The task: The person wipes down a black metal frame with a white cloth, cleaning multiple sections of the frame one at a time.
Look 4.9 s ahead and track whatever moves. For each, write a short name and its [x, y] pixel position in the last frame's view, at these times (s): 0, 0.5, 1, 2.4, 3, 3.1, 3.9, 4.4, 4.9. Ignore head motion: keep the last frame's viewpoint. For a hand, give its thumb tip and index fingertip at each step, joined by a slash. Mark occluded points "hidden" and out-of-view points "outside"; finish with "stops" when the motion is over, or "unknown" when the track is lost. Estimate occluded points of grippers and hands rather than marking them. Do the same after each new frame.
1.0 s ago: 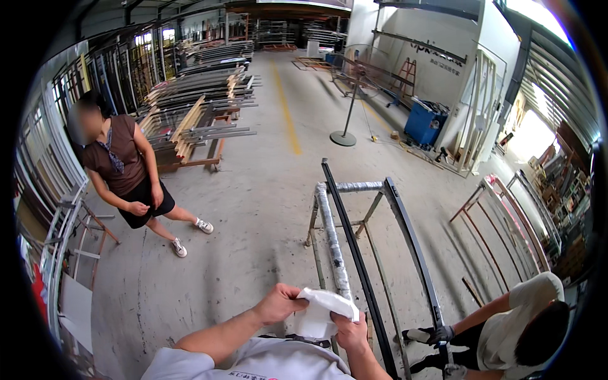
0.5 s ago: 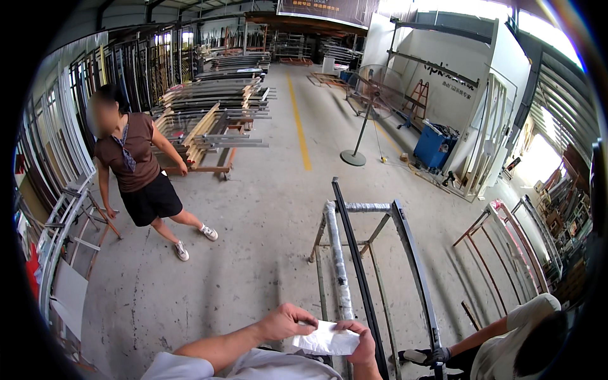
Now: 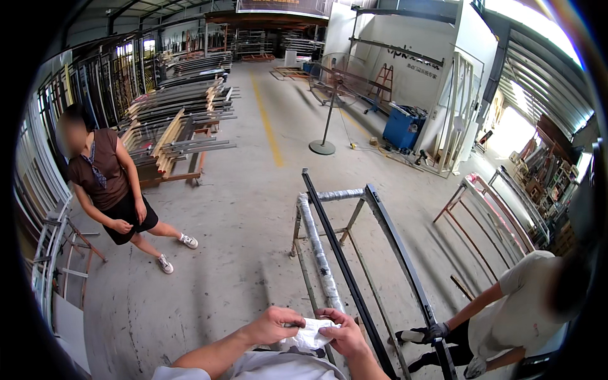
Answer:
white cloth: [310, 334] [311, 340] [303, 320] [293, 320] [298, 328] [297, 331] [290, 331] stops
left hand: [296, 330]/[303, 325] [295, 327]/[299, 321] [302, 333]/[303, 325] [294, 335]/[293, 327] [293, 335]/[293, 338] [292, 337]/[292, 339] [289, 327]/[297, 329] [289, 323]/[300, 323] [283, 323]/[290, 321]
right hand: [321, 329]/[317, 315] [322, 325]/[319, 318] [307, 328]/[302, 322] [293, 335]/[286, 327] [292, 330]/[305, 313] [288, 341]/[287, 325] [302, 337]/[297, 324] stops

